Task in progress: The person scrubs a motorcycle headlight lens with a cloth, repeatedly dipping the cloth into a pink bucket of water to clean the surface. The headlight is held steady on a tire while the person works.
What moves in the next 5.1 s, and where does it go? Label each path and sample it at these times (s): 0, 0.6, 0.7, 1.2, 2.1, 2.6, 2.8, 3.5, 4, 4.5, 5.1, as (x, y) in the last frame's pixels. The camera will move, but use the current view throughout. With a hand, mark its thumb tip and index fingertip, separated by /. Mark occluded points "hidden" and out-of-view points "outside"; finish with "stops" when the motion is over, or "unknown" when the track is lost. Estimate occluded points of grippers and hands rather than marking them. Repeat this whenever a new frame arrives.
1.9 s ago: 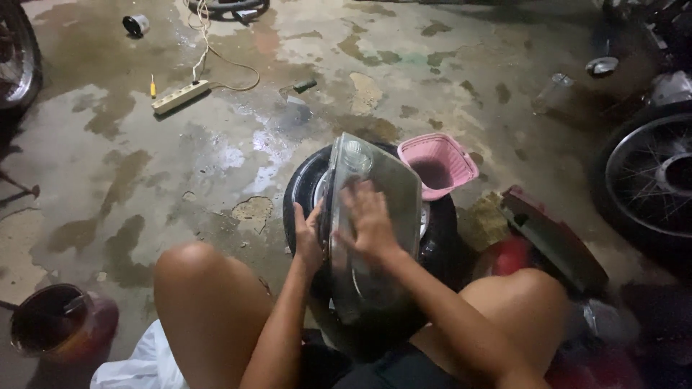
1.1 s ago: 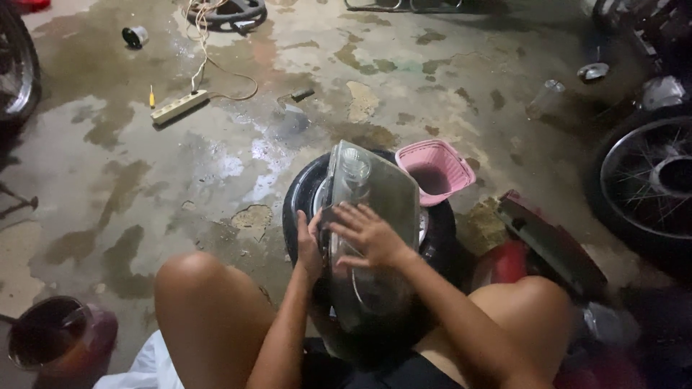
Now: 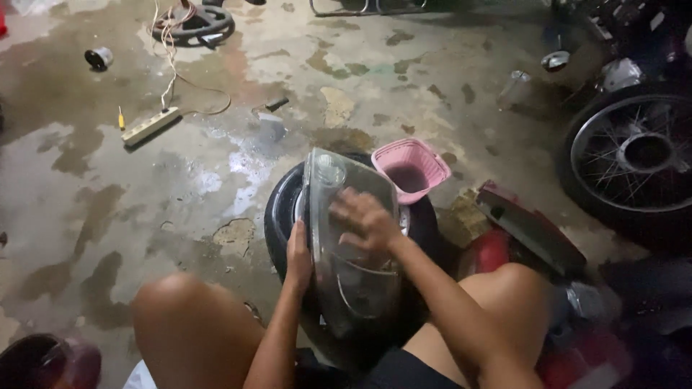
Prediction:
small dark scrubbing cloth: (343, 202) (325, 237) (322, 243) (322, 247) (321, 254) (328, 240) (332, 233) (347, 209) (329, 235) (314, 258) (342, 217)
left hand: (295, 220)/(306, 212) (299, 215)/(295, 214) (308, 235)/(300, 218) (303, 217)/(301, 217) (304, 215)/(301, 216) (305, 218)/(303, 217) (299, 219)/(301, 218) (277, 216)/(304, 212) (274, 216)/(302, 211) (272, 222)/(300, 217) (275, 224)/(299, 220)
right hand: (341, 234)/(338, 197) (345, 243)/(354, 207) (330, 291)/(325, 250) (334, 279)/(330, 246) (313, 299)/(315, 251) (324, 278)/(324, 240) (319, 269)/(331, 223) (321, 256)/(333, 213) (302, 289)/(315, 234) (301, 302)/(304, 255) (315, 261)/(324, 219)

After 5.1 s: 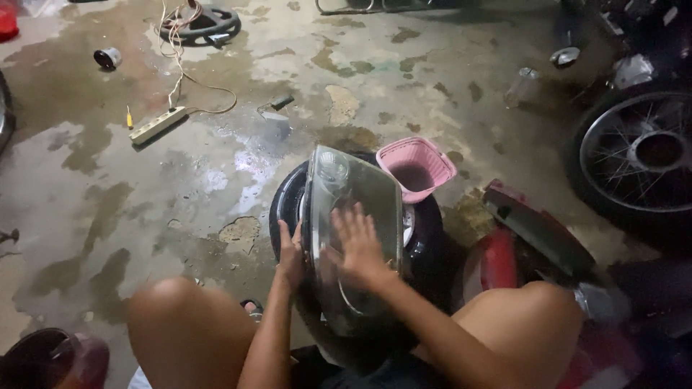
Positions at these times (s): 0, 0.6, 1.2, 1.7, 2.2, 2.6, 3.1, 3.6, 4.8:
small dark scrubbing cloth: (346, 213) (346, 197) (347, 182) (358, 161) (362, 156) (347, 165) (326, 178) (355, 153) hidden
left hand: (278, 219)/(303, 215) (281, 213)/(308, 208) (280, 207)/(305, 206) (278, 203)/(304, 207) (299, 205)/(307, 205) (310, 212)/(317, 205) (319, 217)/(313, 205) (326, 214)/(313, 203) (333, 219)/(312, 202)
right hand: (319, 257)/(328, 214) (318, 255)/(324, 216) (319, 217)/(332, 184) (337, 179)/(349, 157) (339, 177)/(357, 155) (319, 204)/(328, 182) (316, 202)/(316, 169) (323, 184)/(335, 154) (312, 174)/(323, 147)

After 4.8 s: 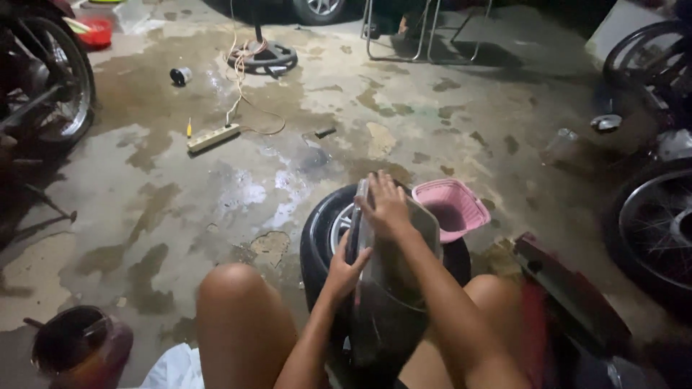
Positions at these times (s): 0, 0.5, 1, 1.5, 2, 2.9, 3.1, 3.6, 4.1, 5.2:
small dark scrubbing cloth: hidden (397, 188) (361, 210) (395, 202) (367, 211) (398, 194) (356, 212) hidden hidden hidden
left hand: (369, 244)/(348, 226) (366, 246)/(346, 229) (359, 238)/(343, 223) (355, 236)/(349, 226) (344, 232)/(346, 222) (335, 234)/(347, 224) (337, 229)/(348, 218) (350, 235)/(344, 226) (350, 240)/(344, 230) (347, 234)/(340, 227)
right hand: (353, 200)/(364, 177) (366, 206)/(374, 180) (353, 240)/(355, 204) (377, 223)/(385, 198) (354, 247)/(356, 209) (378, 217)/(382, 191) (346, 241)/(348, 203) (356, 211)/(359, 188) (348, 203)/(357, 177) (375, 222)/(386, 194)

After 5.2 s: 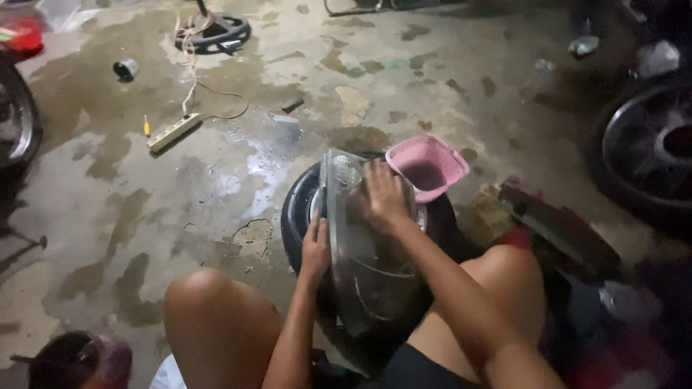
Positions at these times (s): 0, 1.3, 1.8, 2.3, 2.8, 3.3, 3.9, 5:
clear headlight unit: (371, 242) (359, 242) (359, 246) (356, 246) (362, 239) (360, 246) (362, 245) (361, 239)
small dark scrubbing cloth: hidden hidden hidden hidden (356, 187) (322, 217) (322, 221) (311, 214)
left hand: (322, 215)/(316, 209) (316, 216)/(304, 209) (307, 213)/(303, 205) (286, 216)/(305, 207) (284, 216)/(311, 204) (282, 220)/(311, 209) (279, 224)/(313, 209) (289, 220)/(305, 210)
right hand: (351, 199)/(359, 168) (351, 231)/(356, 198) (345, 235)/(349, 204) (360, 204)/(370, 182) (344, 216)/(349, 187) (310, 252)/(312, 214) (302, 257)/(304, 220) (300, 249)/(300, 211)

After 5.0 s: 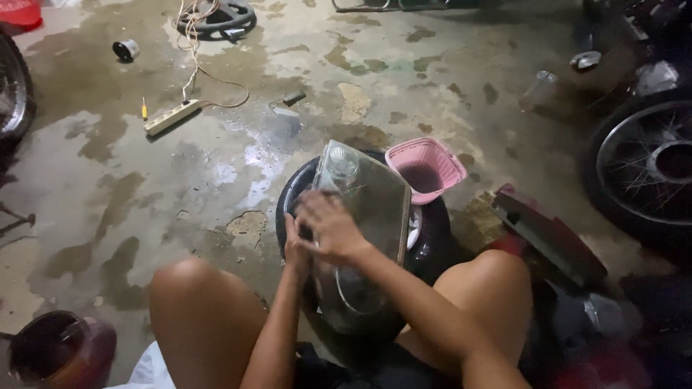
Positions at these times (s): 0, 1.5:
small dark scrubbing cloth: (310, 207) (365, 184)
left hand: (288, 212)/(305, 203) (292, 216)/(320, 204)
right hand: (299, 242)/(300, 204) (355, 200)/(357, 179)

